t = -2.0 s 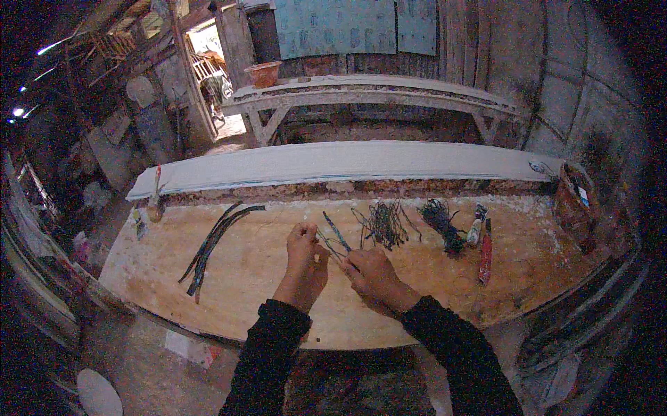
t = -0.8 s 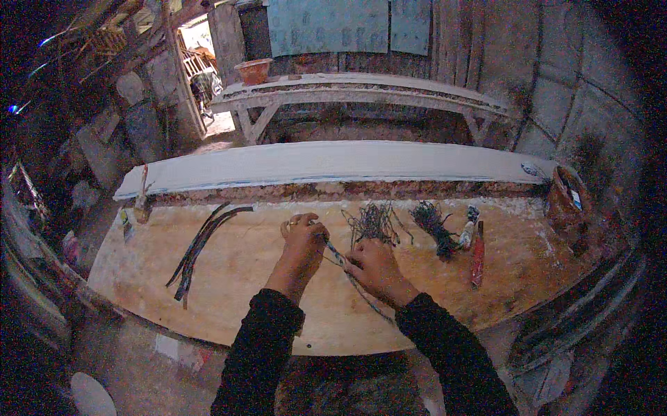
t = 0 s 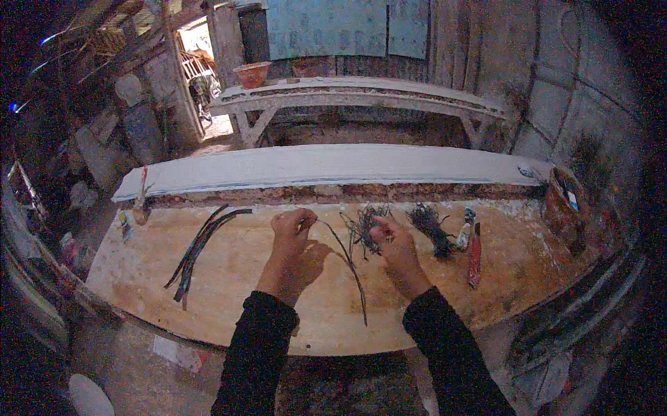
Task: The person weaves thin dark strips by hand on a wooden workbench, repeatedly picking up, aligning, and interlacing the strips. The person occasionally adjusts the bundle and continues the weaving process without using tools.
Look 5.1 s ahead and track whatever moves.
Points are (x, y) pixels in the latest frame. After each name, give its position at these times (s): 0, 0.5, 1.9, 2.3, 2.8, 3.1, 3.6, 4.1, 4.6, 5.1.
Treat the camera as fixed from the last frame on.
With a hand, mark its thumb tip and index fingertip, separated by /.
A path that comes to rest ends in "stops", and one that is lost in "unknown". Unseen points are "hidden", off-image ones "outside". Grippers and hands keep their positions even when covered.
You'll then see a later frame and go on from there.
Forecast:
thin dark strip: (349, 260) (330, 219) (303, 225) (317, 179) (324, 207) (330, 216) (325, 206) (329, 226) (346, 226) (330, 222)
left hand: (313, 224)/(312, 220) (296, 217)/(290, 205) (247, 205)/(244, 204) (315, 229)/(315, 229) (326, 235)/(325, 234) (326, 235)/(326, 236) (322, 238)/(313, 221) (303, 236)/(298, 222) (343, 249)/(336, 245) (335, 237)/(336, 239)
right hand: (370, 232)/(374, 226) (364, 244)/(358, 256) (364, 248)/(363, 251) (344, 218)/(345, 221) (330, 240)/(330, 240) (333, 236)/(335, 235) (327, 244)/(327, 246) (371, 230)/(362, 229) (408, 209)/(404, 208) (348, 248)/(349, 251)

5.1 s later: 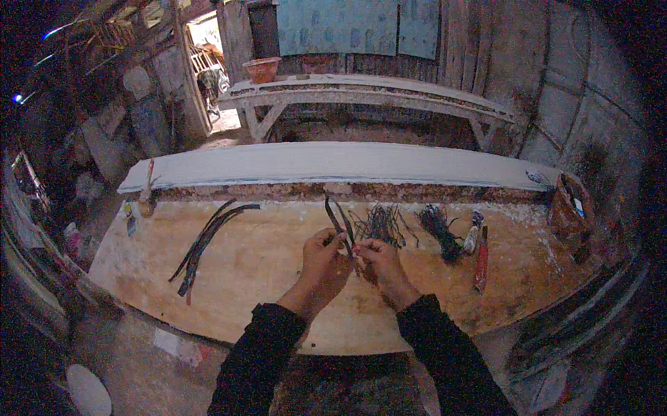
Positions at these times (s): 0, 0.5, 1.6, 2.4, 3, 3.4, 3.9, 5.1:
left hand: (344, 235)/(345, 238) (343, 233)/(343, 232) (358, 243)/(359, 242) (353, 247)/(351, 246) (350, 243)/(352, 242) stops

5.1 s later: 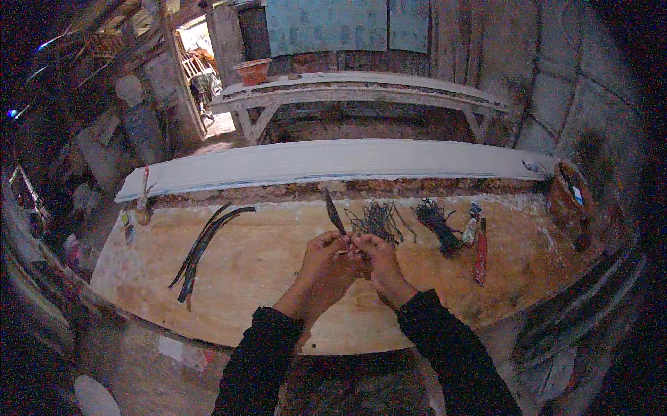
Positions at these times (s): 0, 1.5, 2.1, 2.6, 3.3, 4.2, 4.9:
thin dark strip: (336, 216) (339, 212) (351, 253) (353, 247) (347, 241) (348, 246) (349, 249)
left hand: (346, 237)/(349, 237) (342, 237)/(348, 235) (339, 240)/(340, 226) (350, 241)/(344, 225) (349, 243)/(342, 228) (350, 244)/(335, 228) (348, 243)/(344, 236)
right hand: (356, 238)/(354, 241) (355, 238)/(356, 240) (346, 256)/(341, 246) (353, 244)/(350, 241) stops

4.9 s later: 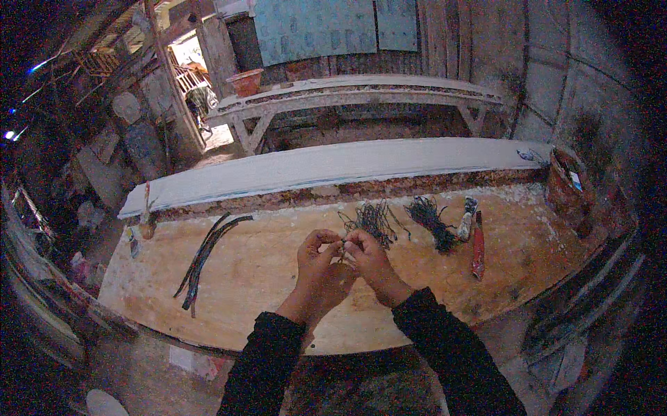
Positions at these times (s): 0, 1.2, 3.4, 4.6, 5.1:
thin dark strip: (343, 251) (348, 264) (346, 266) (340, 235) (348, 242)
left hand: (342, 245)/(338, 238) (345, 245)/(344, 242) (336, 243)/(336, 246) (324, 236)/(322, 238) (339, 240)/(338, 246)
right hand: (345, 245)/(344, 244) (344, 247)/(351, 242) (341, 256)/(350, 254) (361, 227)/(354, 222) (355, 243)/(357, 238)

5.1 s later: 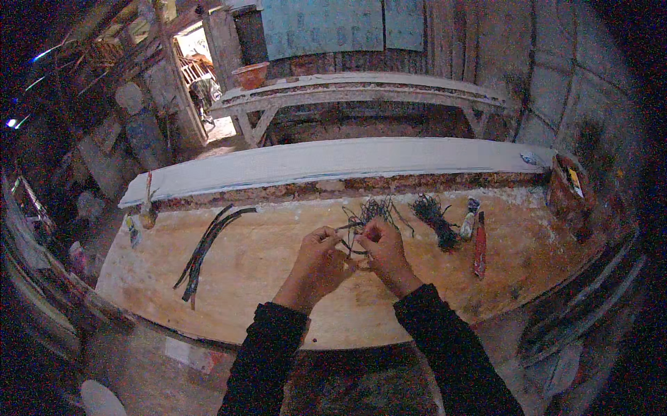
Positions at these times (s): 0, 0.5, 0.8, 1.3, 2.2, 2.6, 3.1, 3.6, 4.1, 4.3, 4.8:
thin dark strip: (351, 237) (353, 236) (328, 245) (326, 254) (362, 236) (332, 241) (336, 252) (361, 238) (359, 231) (336, 242) (339, 253)
left hand: (343, 235)/(341, 241) (340, 239)/(332, 241) (322, 227)/(316, 230) (325, 234)/(320, 234) (349, 252)/(344, 251) (323, 232)/(316, 232) (331, 239)/(329, 238) (354, 248)/(351, 248) (345, 235)/(337, 240) (330, 228)/(322, 235) (332, 232)/(324, 236)
right hand: (358, 239)/(360, 233) (367, 227)/(365, 224) (335, 265)/(336, 263) (333, 277)/(330, 272) (369, 232)/(362, 219) (343, 253)/(343, 253) (342, 259)/(343, 256) (368, 229)/(369, 225) (373, 225)/(374, 221) (352, 248)/(350, 245) (342, 262)/(342, 263)

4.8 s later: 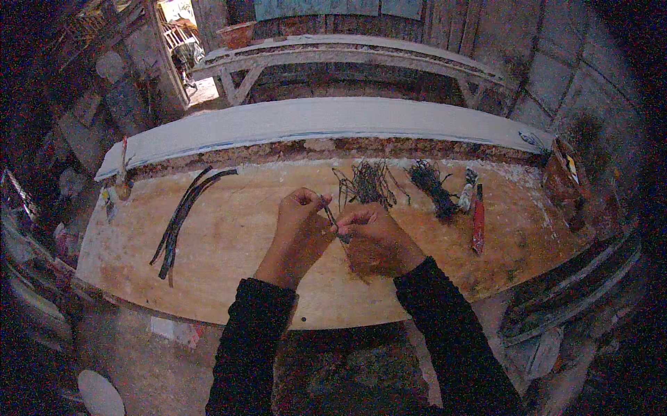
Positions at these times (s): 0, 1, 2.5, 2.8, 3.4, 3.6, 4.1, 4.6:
thin dark strip: (332, 219) (367, 211) (336, 213) (358, 205) (364, 199) (340, 195) (329, 221) (349, 211)
left hand: (325, 196)/(316, 201) (365, 229)/(357, 234) (337, 204)/(337, 202) (360, 227)/(359, 227) (354, 207)/(354, 210) (325, 194)/(323, 195) (325, 197)/(321, 200) (345, 208)/(343, 209)
right hand: (337, 231)/(336, 231) (367, 189)/(372, 190) (340, 221)/(349, 217) (362, 196)/(372, 196) (372, 187)/(377, 177) (357, 198)/(361, 196) (332, 236)/(336, 236) (357, 198)/(362, 199)

